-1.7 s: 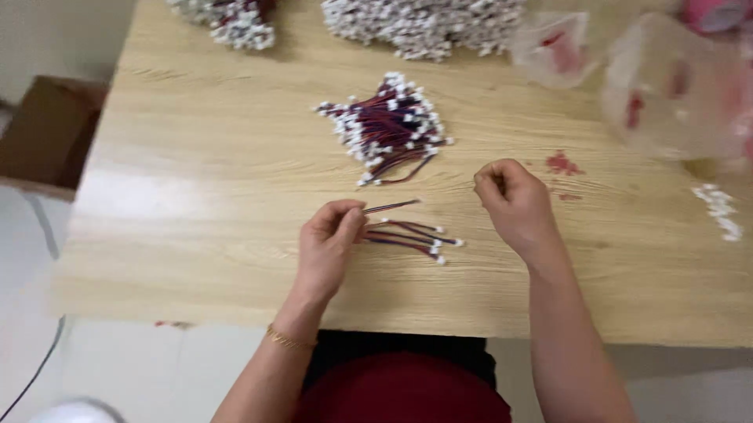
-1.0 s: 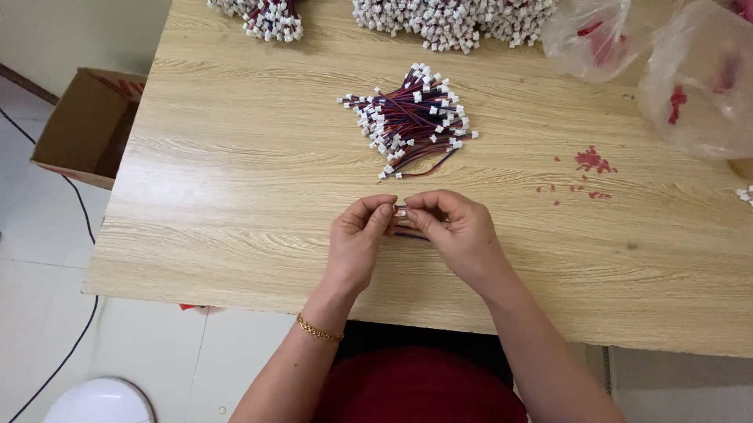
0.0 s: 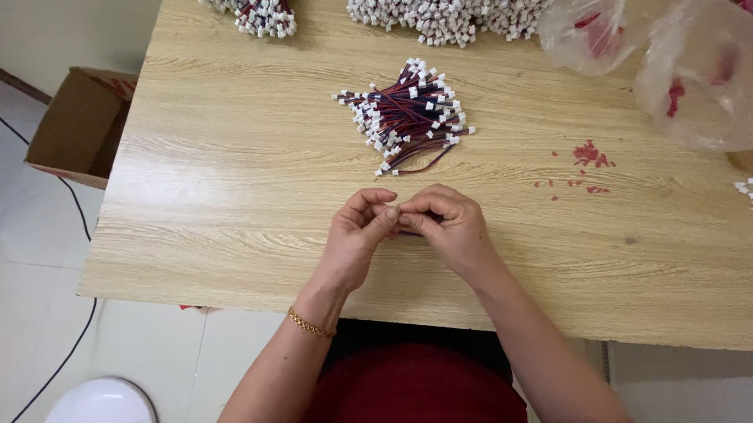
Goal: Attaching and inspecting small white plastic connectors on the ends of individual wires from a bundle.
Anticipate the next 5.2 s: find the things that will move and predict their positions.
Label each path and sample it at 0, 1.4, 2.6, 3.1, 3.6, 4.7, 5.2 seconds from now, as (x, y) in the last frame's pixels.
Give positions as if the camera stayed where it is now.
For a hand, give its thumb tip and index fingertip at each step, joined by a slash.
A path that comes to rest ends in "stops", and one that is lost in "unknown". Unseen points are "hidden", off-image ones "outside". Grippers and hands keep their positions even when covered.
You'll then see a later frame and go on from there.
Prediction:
red-blue wire with white connectors: (409, 213) (431, 215) hidden hidden hidden hidden hidden
red-blue wire with white connectors: (426, 168) (430, 172) (438, 188) (441, 192) (434, 204) (416, 215) (427, 212)
left hand: (392, 211)/(390, 198) (396, 181)/(398, 174) (387, 204)/(390, 196) (393, 209)/(384, 191) (396, 213)/(391, 194) (382, 211)/(384, 198) (388, 175)/(389, 163)
right hand: (398, 217)/(401, 209) (560, 157)/(565, 155) (402, 206)/(394, 198) (401, 212)/(403, 208) (401, 218)/(406, 212) (432, 215)/(427, 211) (570, 191)/(573, 182)

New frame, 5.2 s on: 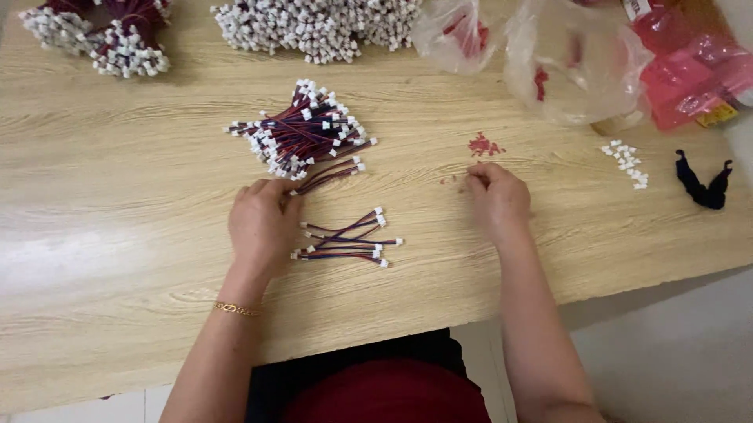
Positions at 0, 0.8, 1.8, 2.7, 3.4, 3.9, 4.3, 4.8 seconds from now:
red-blue wire with white connectors: (326, 173) (319, 185) (336, 222) (340, 228) (343, 230) (343, 230) hidden hidden
red-blue wire with white connectors: (329, 175) (329, 175) (329, 175) (329, 175) (329, 175) (315, 192) (301, 187) (314, 217)
left hand: (297, 200)/(295, 189) (278, 218)/(276, 212) (301, 232)/(294, 214) (307, 242)/(298, 218) (281, 222)/(280, 212) (286, 208)/(283, 201) (275, 206)/(271, 193) (305, 226)/(303, 214)
right hand: (471, 182)/(472, 173) (444, 169)/(444, 171) (306, 238)/(303, 234) (314, 244)/(308, 234) (437, 183)/(452, 182) (439, 175)/(445, 178) (375, 195)/(375, 183) (322, 224)/(324, 208)

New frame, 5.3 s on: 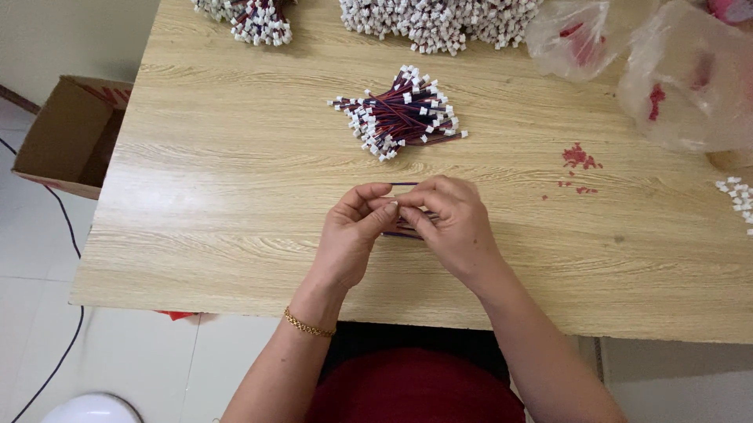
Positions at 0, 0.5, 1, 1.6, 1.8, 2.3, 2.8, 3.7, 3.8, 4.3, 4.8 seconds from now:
red-blue wire with white connectors: (404, 183) (404, 183) (404, 183) (404, 183) (404, 183) (397, 171) (403, 176) (430, 183) (431, 184) (417, 205) (417, 208)
left hand: (394, 207)/(388, 188) (391, 214)/(387, 195) (394, 219)/(389, 198) (363, 213)/(368, 198) (359, 200)/(360, 178) (359, 189)/(357, 181) (370, 193)/(364, 185) (382, 198)/(381, 186) (386, 202)/(382, 187) stops
right hand: (402, 206)/(396, 203) (397, 216)/(397, 208) (407, 220)/(404, 210) (538, 202)/(544, 186) (542, 208)/(547, 196) (562, 191)/(558, 193) (548, 193)/(551, 192) (398, 199)/(396, 192) (396, 201)/(393, 194) (396, 209)/(391, 201) (392, 210)/(393, 203)

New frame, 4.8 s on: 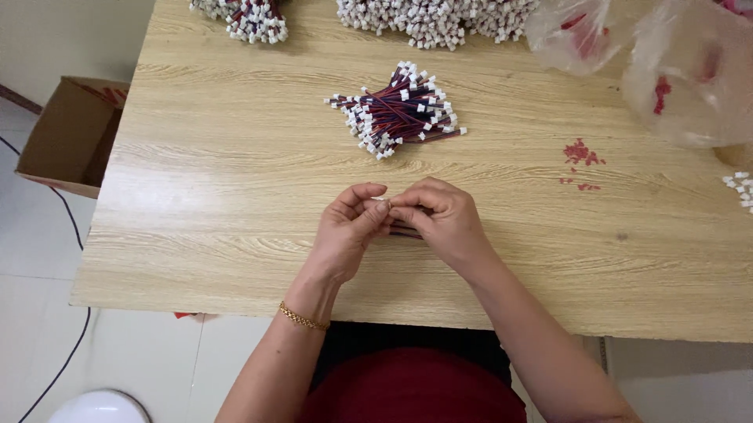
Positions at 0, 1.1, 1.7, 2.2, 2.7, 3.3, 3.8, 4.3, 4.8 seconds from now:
red-blue wire with white connectors: hidden (390, 94) (398, 95) (425, 175) (440, 180) (443, 211) (458, 183) (448, 179) (445, 185)
left hand: (384, 205)/(381, 191) (359, 110)/(362, 94) (367, 91)/(369, 85) (384, 199)/(379, 183) (396, 200)/(392, 187) (409, 208)/(409, 197) (403, 192)/(397, 179) (401, 192)/(395, 175) (411, 197)/(406, 178)
right hand: (391, 209)/(391, 203) (419, 211)/(412, 206) (571, 190)/(574, 181) (569, 184)/(570, 193) (471, 202)/(473, 187) (459, 213)/(458, 202) (435, 201)/(435, 186) (412, 191)/(412, 185) (414, 199)/(414, 186)

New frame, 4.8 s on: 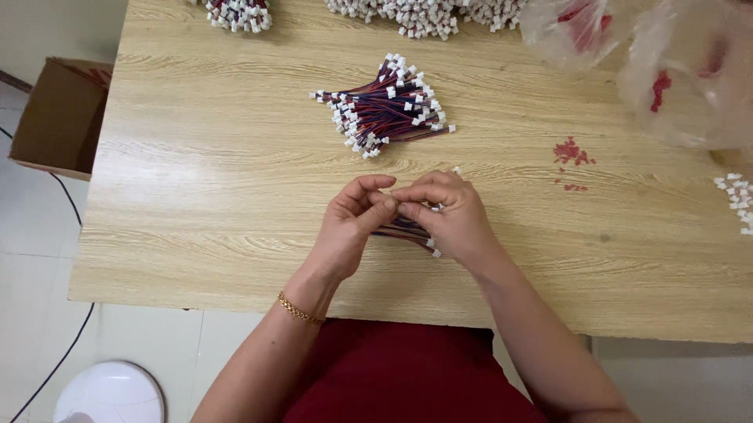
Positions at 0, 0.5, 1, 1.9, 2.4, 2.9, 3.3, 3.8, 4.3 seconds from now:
red-blue wire with white connectors: (427, 193) (428, 199) (421, 209) (409, 209) (409, 209) (409, 209) hidden hidden hidden
red-blue wire with white connectors: hidden hidden hidden hidden hidden (386, 83) (426, 148) (434, 177) (434, 184)
left hand: (394, 202)/(390, 182) (399, 214)/(396, 188) (378, 205)/(385, 196) (345, 103)/(344, 93) (351, 90)/(350, 73) (361, 89)/(356, 82) (383, 151)/(382, 143) (394, 175)/(391, 153) (396, 179)/(397, 159)
right hand: (395, 206)/(395, 195) (405, 214)/(400, 201) (554, 190)/(564, 180) (503, 186)/(510, 179) (486, 187)/(488, 181) (472, 193)/(475, 178) (424, 189)/(426, 174) (405, 185)/(401, 175) (402, 189)/(405, 180)

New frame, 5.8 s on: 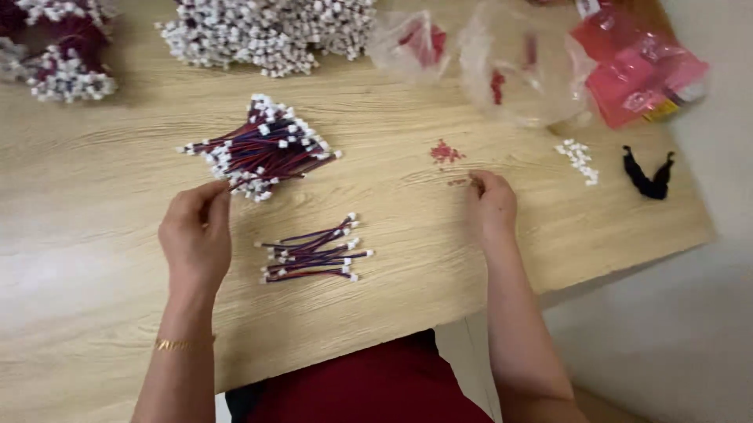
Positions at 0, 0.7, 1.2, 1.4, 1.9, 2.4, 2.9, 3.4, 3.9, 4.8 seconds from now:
red-blue wire with white connectors: (266, 180) (290, 216) (296, 223) (305, 214) (310, 223) (320, 224) (323, 231) (318, 238) (313, 244) (316, 246)
left hand: (225, 195)/(224, 185) (255, 235)/(253, 224) (264, 239)/(263, 229) (272, 236)/(270, 225) (272, 232)/(273, 224) (280, 238)/(272, 224) (285, 236)/(278, 223) (277, 244)/(269, 226) (285, 249)/(278, 232) (272, 180)/(271, 178)
right hand: (474, 186)/(472, 174) (455, 184)/(453, 175) (440, 169)/(443, 169) (419, 174)/(425, 170) (281, 240)/(276, 230) (282, 243)/(276, 236) (286, 241)/(285, 235) (293, 248)/(287, 238) (291, 253)/(279, 247) (458, 197)/(456, 185)

